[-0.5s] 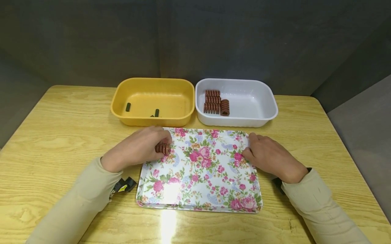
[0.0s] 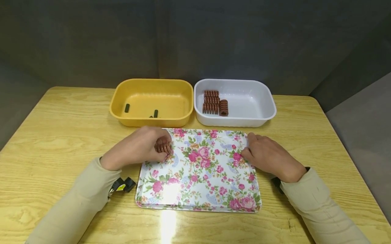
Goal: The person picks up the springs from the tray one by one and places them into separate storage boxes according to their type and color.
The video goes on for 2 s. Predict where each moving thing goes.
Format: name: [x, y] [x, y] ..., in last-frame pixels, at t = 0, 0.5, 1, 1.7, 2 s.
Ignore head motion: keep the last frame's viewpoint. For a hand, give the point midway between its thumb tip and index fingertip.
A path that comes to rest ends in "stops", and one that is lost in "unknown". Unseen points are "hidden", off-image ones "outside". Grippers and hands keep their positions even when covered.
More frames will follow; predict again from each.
brown coil spring: [163, 146] [167, 141] [174, 141] [188, 128] [194, 120]
left hand: [174, 150] [179, 144] [186, 142] [200, 129] [206, 122]

